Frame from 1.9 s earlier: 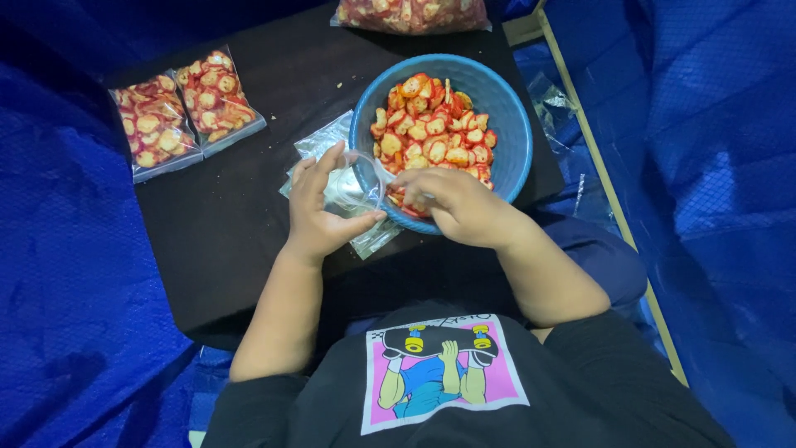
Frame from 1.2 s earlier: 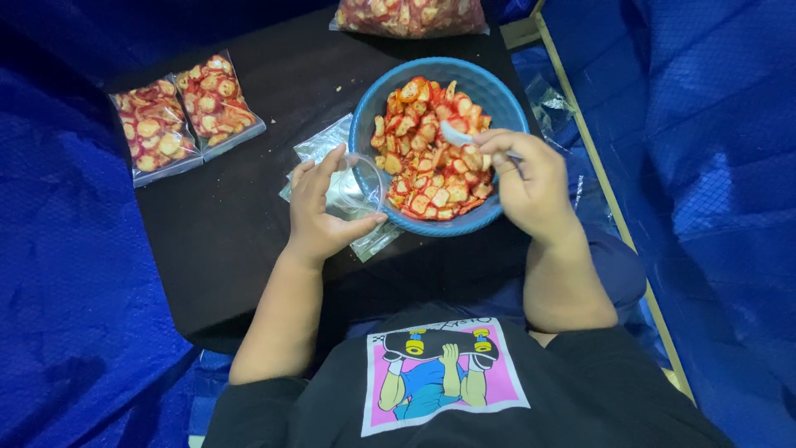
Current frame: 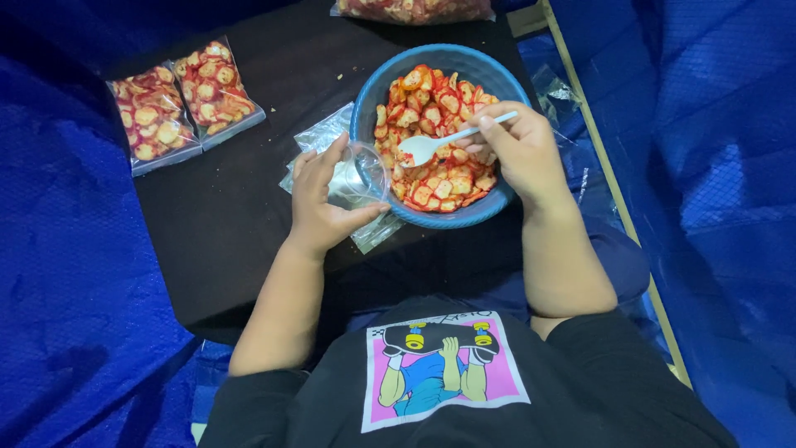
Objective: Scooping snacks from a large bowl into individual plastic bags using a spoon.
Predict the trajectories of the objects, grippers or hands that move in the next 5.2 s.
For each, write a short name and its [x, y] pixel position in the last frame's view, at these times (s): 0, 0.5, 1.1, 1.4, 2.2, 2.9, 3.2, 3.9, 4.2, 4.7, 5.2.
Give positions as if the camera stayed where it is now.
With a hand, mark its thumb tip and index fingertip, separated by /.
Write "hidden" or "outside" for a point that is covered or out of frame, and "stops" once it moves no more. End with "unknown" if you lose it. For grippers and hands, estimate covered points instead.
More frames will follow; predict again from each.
white plastic spoon: [443, 141] [419, 159] [428, 148] [420, 156] [392, 165] [419, 141] [412, 157] [443, 137] [427, 150] [377, 172] [380, 170]
small clear zip bag: [356, 177] [355, 177] [310, 164] [327, 170] [353, 173] [352, 169] [358, 172] [361, 169] [361, 172] [358, 175] [358, 177]
left hand: [393, 212]/[345, 132] [393, 210]/[346, 133] [356, 192]/[279, 121] [367, 196]/[302, 124] [388, 204]/[336, 129] [381, 196]/[329, 125] [395, 213]/[329, 122] [391, 210]/[333, 125] [393, 209]/[337, 125] [398, 211]/[343, 127] [402, 214]/[341, 127]
right hand: [485, 118]/[479, 113] [463, 170]/[456, 170] [448, 147]/[442, 149] [450, 148]/[440, 147] [437, 190]/[423, 188] [440, 145]/[430, 141] [442, 156]/[434, 155] [493, 126]/[483, 126] [476, 148]/[470, 147] [406, 178]/[403, 171] [416, 173]/[409, 169]

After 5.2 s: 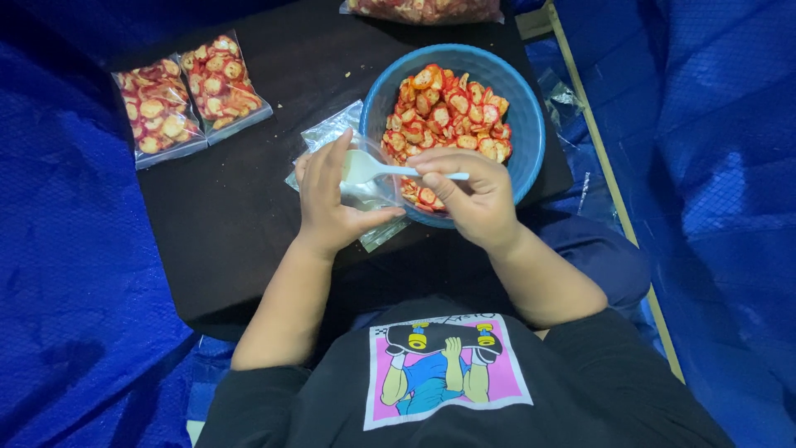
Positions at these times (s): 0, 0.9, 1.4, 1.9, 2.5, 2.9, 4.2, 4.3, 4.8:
white plastic spoon: [391, 171] [426, 157] [430, 149] [446, 128] [445, 128] [456, 140] [462, 146] [464, 149] [440, 167]
small clear zip bag: [367, 177] [361, 169] [354, 160] [349, 142] [349, 158] [364, 175] [368, 156] stops
left hand: [410, 215]/[352, 126] [400, 206]/[348, 130] [393, 190]/[337, 123] [387, 172]/[332, 105] [384, 182]/[327, 128] [401, 198]/[342, 144] [397, 199]/[370, 116] stops
right hand: [426, 174]/[420, 169] [446, 152]/[440, 152] [460, 136]/[452, 135] [489, 122]/[481, 118] [483, 120]/[476, 115] [501, 132]/[493, 127] [511, 152]/[499, 146] [501, 150]/[493, 145] [474, 170]/[460, 166]

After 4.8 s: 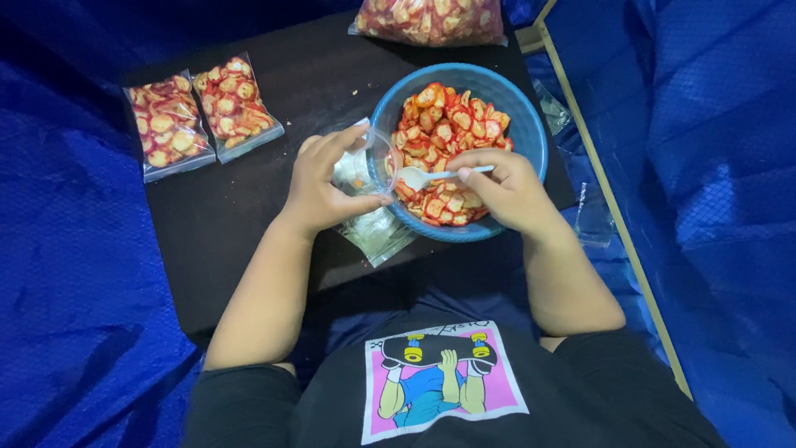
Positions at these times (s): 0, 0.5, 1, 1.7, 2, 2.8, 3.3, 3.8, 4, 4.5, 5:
white plastic spoon: [433, 175] [458, 150] [454, 152] [444, 167] [463, 150] [440, 173] [448, 162] [430, 175] [439, 166] [457, 147] [452, 153]
right hand: [466, 178]/[453, 175] [511, 152]/[501, 145] [498, 161]/[488, 155] [484, 169]/[472, 162] [513, 156]/[504, 147] [465, 172]/[453, 168] [494, 157]/[485, 147] [459, 184]/[445, 182] [473, 172]/[463, 167] [498, 165]/[489, 154] [486, 166]/[474, 157]

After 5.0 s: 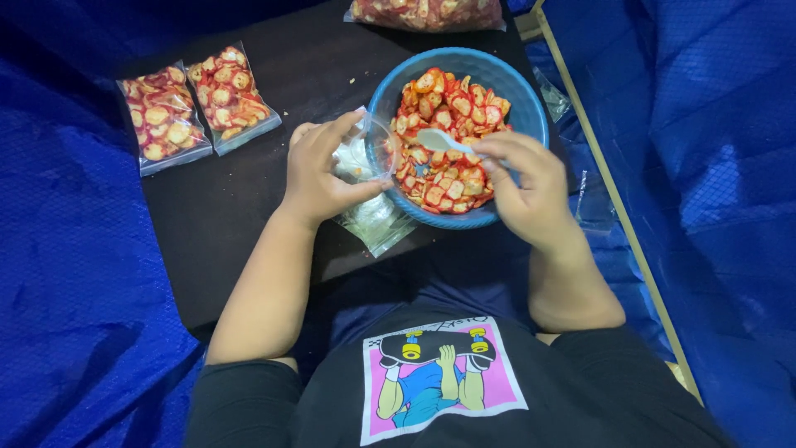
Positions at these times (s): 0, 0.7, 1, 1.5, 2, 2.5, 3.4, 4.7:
white plastic spoon: [450, 144] [446, 160] [461, 137] [454, 149] [438, 169] [459, 149] [451, 165] [426, 163]
right hand: [485, 157]/[473, 148] [490, 156]/[480, 145] [514, 146]/[505, 136] [493, 155]/[479, 145] [467, 170]/[452, 159] [508, 143]/[500, 128] [476, 159]/[463, 142] [446, 173]/[435, 160]

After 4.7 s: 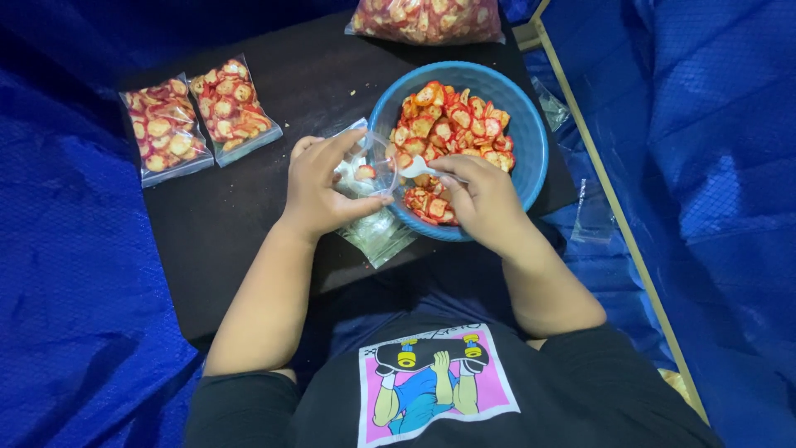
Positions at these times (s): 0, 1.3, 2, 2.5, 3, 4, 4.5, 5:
white plastic spoon: [423, 169] [434, 184] [444, 160] [421, 152] [478, 140] [456, 190] [488, 138] [455, 205]
right hand: [443, 179]/[432, 166] [463, 175]/[450, 152] [482, 160]/[470, 146] [468, 181]/[457, 173] [505, 152]/[483, 128] [469, 179]/[458, 165] [522, 133]/[519, 117] [470, 187]/[463, 166]

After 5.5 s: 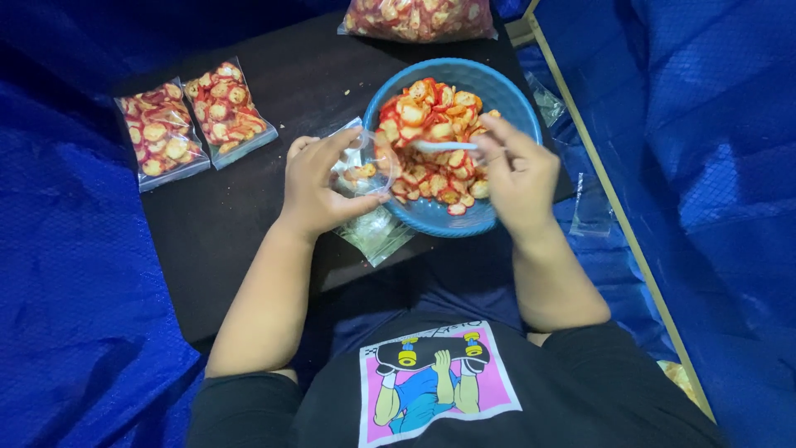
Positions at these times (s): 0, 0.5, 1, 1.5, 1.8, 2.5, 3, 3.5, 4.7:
white plastic spoon: [445, 146] [452, 166] [440, 190] [410, 168] [427, 172] [420, 153] [420, 177] [449, 149] [454, 131]
left hand: [389, 201]/[361, 129] [389, 201]/[361, 128] [389, 199]/[361, 128] [390, 199]/[364, 127] [388, 197]/[362, 127] [394, 198]/[364, 124] [389, 190]/[341, 111] [388, 190]/[350, 118] [388, 196]/[361, 125]
right hand: [485, 139]/[485, 118] [482, 164]/[475, 145] [482, 182]/[448, 177] [447, 178]/[421, 170] [467, 159]/[455, 142] [475, 177]/[451, 180] [455, 185]/[428, 177] [493, 150]/[478, 138] [506, 148]/[484, 144]

